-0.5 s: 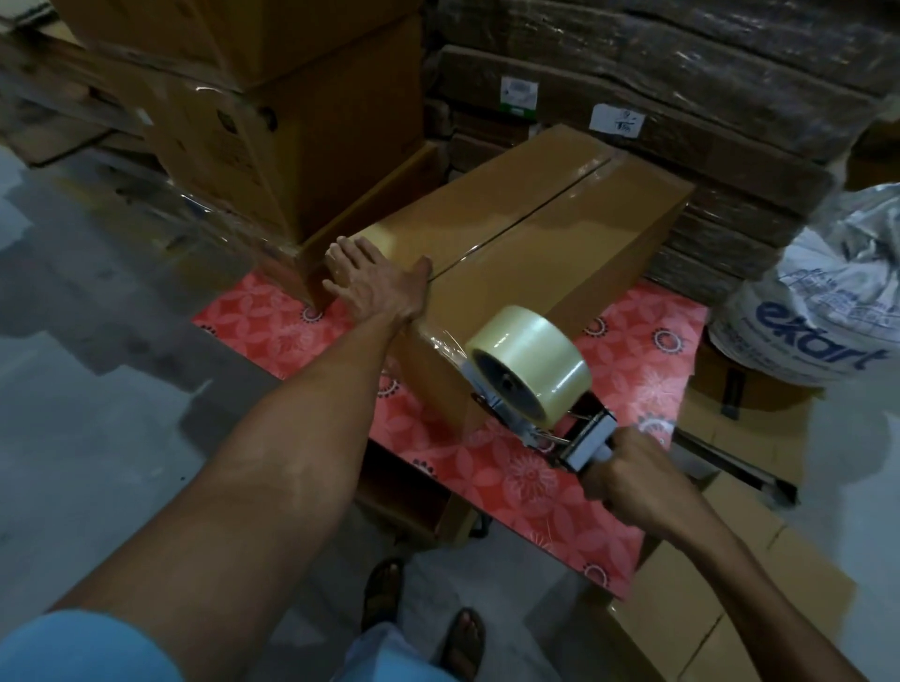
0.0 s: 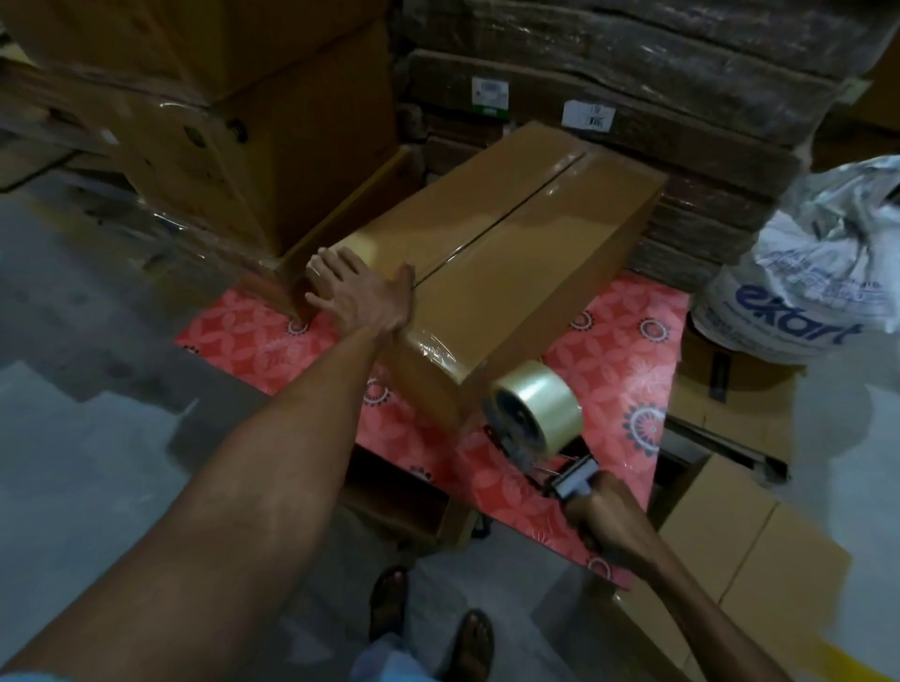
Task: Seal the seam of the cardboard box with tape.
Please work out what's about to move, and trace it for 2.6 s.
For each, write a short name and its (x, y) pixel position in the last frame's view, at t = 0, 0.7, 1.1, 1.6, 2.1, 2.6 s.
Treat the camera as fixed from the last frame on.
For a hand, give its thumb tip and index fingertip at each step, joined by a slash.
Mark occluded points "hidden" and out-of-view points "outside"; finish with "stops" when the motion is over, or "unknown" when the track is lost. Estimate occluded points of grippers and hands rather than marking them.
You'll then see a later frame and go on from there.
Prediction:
long brown cardboard box: (488, 260) (490, 257) (474, 265) (471, 267) (453, 271) (437, 285)
tape dispenser with clear tape roll: (544, 436) (584, 419) (578, 420) (592, 428) stops
left hand: (407, 260)/(339, 248) (492, 369)/(488, 324) (532, 378)/(512, 337) (373, 273)/(322, 266) (351, 270)/(352, 270) (325, 271)/(343, 283)
right hand: (571, 511)/(569, 510) (584, 475)/(608, 469) (606, 400)/(611, 397) (453, 389)/(429, 345) (486, 355)/(510, 331) (468, 368)/(514, 366)

